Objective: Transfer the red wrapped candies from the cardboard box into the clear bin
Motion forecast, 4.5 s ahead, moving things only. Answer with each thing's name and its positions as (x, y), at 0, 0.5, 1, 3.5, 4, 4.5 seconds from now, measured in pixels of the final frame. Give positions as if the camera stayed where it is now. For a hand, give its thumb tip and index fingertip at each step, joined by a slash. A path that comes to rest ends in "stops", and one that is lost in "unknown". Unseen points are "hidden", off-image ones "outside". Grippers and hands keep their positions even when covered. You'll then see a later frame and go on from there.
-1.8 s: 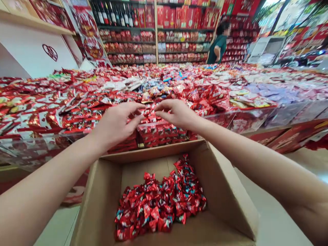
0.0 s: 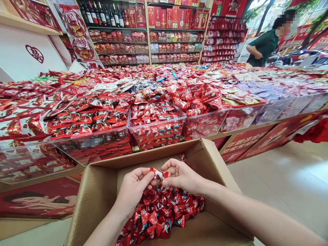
red and white wrapped candy: (159, 175) (160, 177) (160, 178) (150, 118) hidden hidden
right hand: (162, 184)/(164, 171) (162, 183)/(162, 179) (163, 186)/(160, 180) (154, 120)/(153, 123) (147, 113)/(145, 117) (138, 137)/(137, 140)

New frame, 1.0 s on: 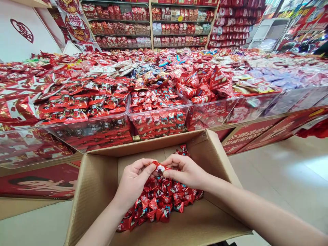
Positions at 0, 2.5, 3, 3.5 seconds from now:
red and white wrapped candy: (160, 168) (151, 106) hidden hidden
right hand: (163, 176)/(161, 169) (155, 108)/(154, 111) (147, 99)/(145, 104) (136, 125)/(136, 128)

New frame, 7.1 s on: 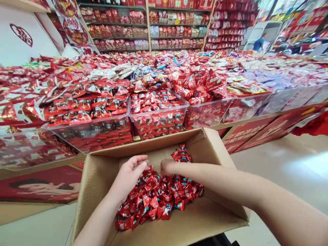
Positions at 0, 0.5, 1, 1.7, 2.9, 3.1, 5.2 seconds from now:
red and white wrapped candy: hidden (150, 161) (150, 159) (151, 161) (150, 107) (149, 107) hidden
left hand: (148, 161)/(149, 157) (148, 159)/(151, 157) (152, 161)/(151, 155) (150, 163)/(151, 165) (144, 112)/(147, 116) (143, 112)/(145, 115) (159, 167)/(161, 163)
right hand: (161, 175)/(163, 173) (150, 155)/(155, 157) (156, 151)/(160, 157) (153, 164)/(153, 158) (156, 110)/(156, 110) (156, 111)/(157, 111) (163, 173)/(163, 168)

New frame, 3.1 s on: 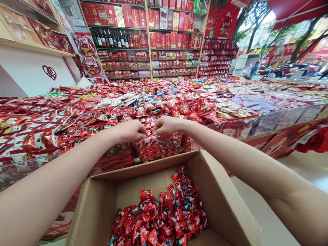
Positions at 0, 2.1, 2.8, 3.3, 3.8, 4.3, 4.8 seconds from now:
red and blue wrapped candy: hidden hidden (148, 173) (149, 169) (152, 179) (152, 173) (153, 173)
left hand: (144, 137)/(146, 139) (159, 193)/(161, 188) (145, 169)/(150, 182) (144, 166)/(150, 170) (152, 172)/(154, 163) (151, 171)/(148, 162) (153, 177)/(151, 163)
right hand: (156, 136)/(157, 136) (163, 199)/(164, 194) (151, 168)/(152, 178) (152, 164)/(151, 167) (152, 175)/(150, 172) (151, 170)/(153, 169) (154, 166)/(154, 167)

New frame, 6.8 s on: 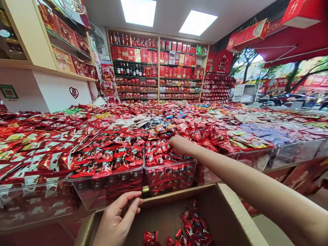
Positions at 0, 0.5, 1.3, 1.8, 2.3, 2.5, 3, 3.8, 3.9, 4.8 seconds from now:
red and blue wrapped candy: hidden hidden (178, 242) (174, 241) (176, 245) outside (177, 150) (173, 157) (173, 157) hidden
left hand: (139, 203)/(140, 197) (145, 201)/(146, 194) (151, 207)/(150, 198) (173, 225)/(176, 235) (178, 230)/(179, 235) (178, 231)/(179, 236) (170, 160)/(173, 155) (173, 159)/(174, 158) stops
right hand: (174, 148)/(172, 150) (195, 205)/(187, 209) outside/(187, 242) outside outside/(172, 238) outside (186, 154)/(181, 149) (178, 159)/(173, 159) (178, 159)/(173, 157) (184, 158)/(182, 160)

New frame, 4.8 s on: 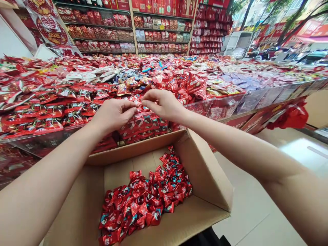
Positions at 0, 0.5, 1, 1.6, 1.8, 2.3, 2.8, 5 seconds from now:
red and blue wrapped candy: hidden hidden hidden (147, 164) (150, 163) (150, 167) (148, 98) hidden
left hand: (137, 110)/(141, 108) (133, 112)/(137, 106) (143, 164)/(144, 155) (155, 167)/(156, 174) (156, 171)/(156, 179) (153, 174)/(152, 185) (140, 108)/(142, 104) (143, 163)/(150, 160)
right hand: (146, 106)/(145, 109) (186, 176)/(181, 174) (160, 167)/(163, 167) (146, 156)/(149, 162) (148, 155)/(155, 164) (149, 161)/(149, 165) (159, 93)/(153, 94) (171, 171)/(169, 172)

